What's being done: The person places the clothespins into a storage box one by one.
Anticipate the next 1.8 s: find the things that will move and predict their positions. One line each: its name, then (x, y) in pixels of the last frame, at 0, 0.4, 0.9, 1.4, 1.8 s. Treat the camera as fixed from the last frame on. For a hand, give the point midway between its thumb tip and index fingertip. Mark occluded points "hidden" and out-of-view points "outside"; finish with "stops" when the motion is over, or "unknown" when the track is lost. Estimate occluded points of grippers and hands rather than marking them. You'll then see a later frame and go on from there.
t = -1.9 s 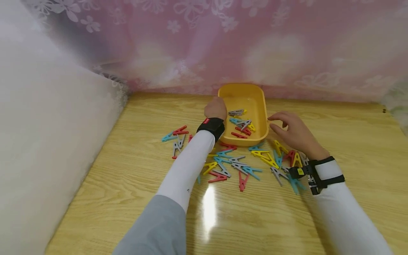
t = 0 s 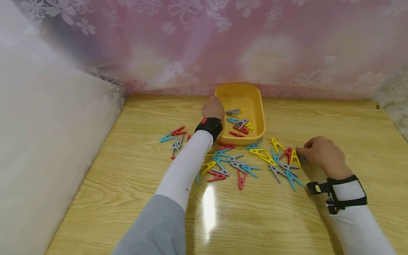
gray clothespin: (302, 157) (289, 138) (271, 114) (236, 126) (238, 132)
right hand: (304, 152) (303, 149) (268, 113) (239, 123) (259, 120)

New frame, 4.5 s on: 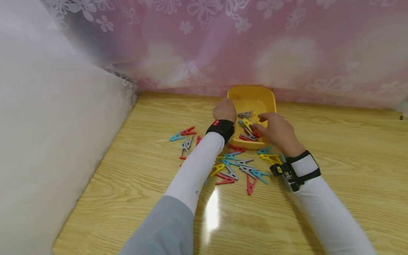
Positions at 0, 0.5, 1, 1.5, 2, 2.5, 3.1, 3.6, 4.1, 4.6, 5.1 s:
red clothespin: (300, 160) (300, 160) (300, 160) (300, 156) (304, 135) (259, 117) (247, 118) stops
yellow clothespin: (289, 151) (289, 151) (289, 151) (289, 151) (289, 151) (289, 151) (289, 151) (289, 151) (288, 152) (295, 127) (264, 111)
right hand: (259, 122) (292, 122) (309, 162) (304, 169) (306, 144) (263, 125) (270, 120) (293, 142) (293, 161) (296, 135) (267, 118)

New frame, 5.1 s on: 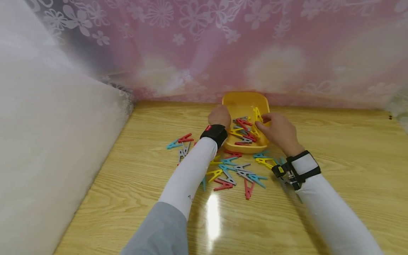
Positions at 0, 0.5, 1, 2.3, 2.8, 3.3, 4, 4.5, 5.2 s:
yellow clothespin: (258, 115) (253, 123) (253, 123) (253, 123) (253, 123) hidden hidden hidden hidden
gray clothespin: (299, 178) (299, 178) (299, 178) (304, 153) (262, 114) (240, 125) (240, 125) hidden hidden
blue clothespin: (301, 189) (301, 189) (301, 189) (301, 189) (301, 189) (301, 189) (301, 189) (301, 189) (308, 168)
right hand: (261, 121) (261, 122) (289, 140) (311, 157) (269, 119) (260, 122) (292, 140) (306, 175) (309, 176)

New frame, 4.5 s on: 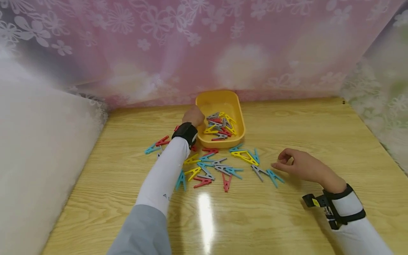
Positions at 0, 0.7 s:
blue clothespin: (274, 177) (277, 157)

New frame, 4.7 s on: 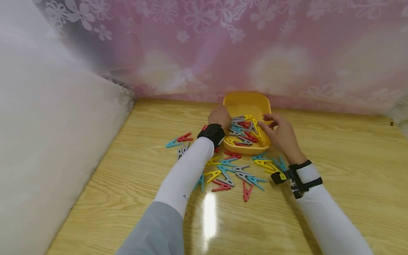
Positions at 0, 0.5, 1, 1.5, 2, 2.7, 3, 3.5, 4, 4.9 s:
blue clothespin: (280, 164) (280, 164) (280, 164) (281, 158) (291, 133) (254, 123) (256, 114) stops
yellow clothespin: (273, 169) (273, 169) (273, 169) (273, 169) (273, 169) (273, 169) (273, 169) (273, 169) (273, 167) (279, 125)
right hand: (263, 119) (283, 133) (285, 156) (281, 158) (291, 128) (262, 117) (273, 125) (287, 145) (273, 167) (275, 123)

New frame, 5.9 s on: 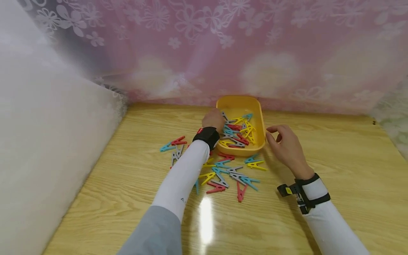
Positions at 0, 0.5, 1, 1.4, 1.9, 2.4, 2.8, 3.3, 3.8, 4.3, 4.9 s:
yellow clothespin: (256, 165) (256, 165) (256, 165) (257, 166) (263, 164) (267, 138) (251, 120) (235, 121) stops
right hand: (269, 132) (273, 149) (266, 166) (268, 168) (273, 166) (277, 144) (259, 125) (254, 119) (270, 137) (262, 155) (262, 161)

